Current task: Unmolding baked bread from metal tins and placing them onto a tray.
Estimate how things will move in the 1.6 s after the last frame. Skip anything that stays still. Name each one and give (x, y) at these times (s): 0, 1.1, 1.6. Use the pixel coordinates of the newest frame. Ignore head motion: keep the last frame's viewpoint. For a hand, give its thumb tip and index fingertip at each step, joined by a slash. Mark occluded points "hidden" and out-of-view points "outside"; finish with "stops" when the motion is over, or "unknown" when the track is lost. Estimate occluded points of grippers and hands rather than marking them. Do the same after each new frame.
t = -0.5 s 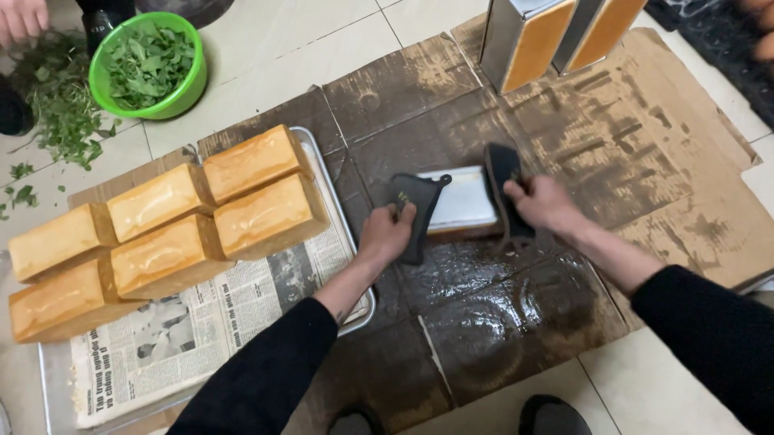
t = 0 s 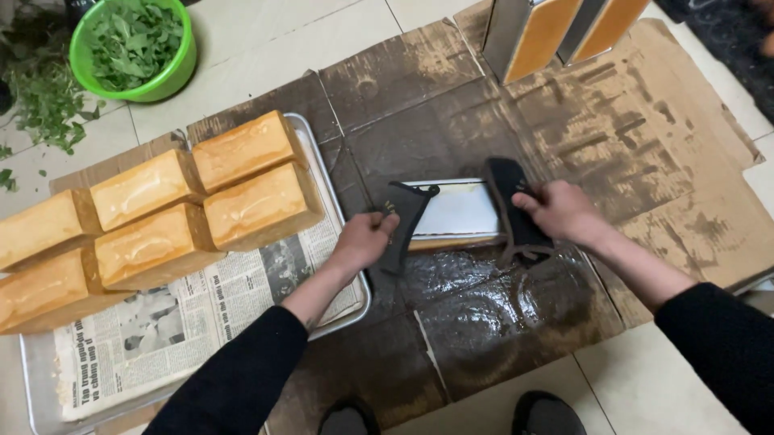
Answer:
black pot holder: (404, 220) (433, 182) (392, 192)
black pot holder: (515, 208) (495, 175) (560, 184)
left hand: (399, 219)/(390, 227) (428, 178)/(413, 204) (392, 190)/(384, 209)
right hand: (505, 206)/(526, 217) (489, 167)/(501, 195) (550, 176)/(556, 191)

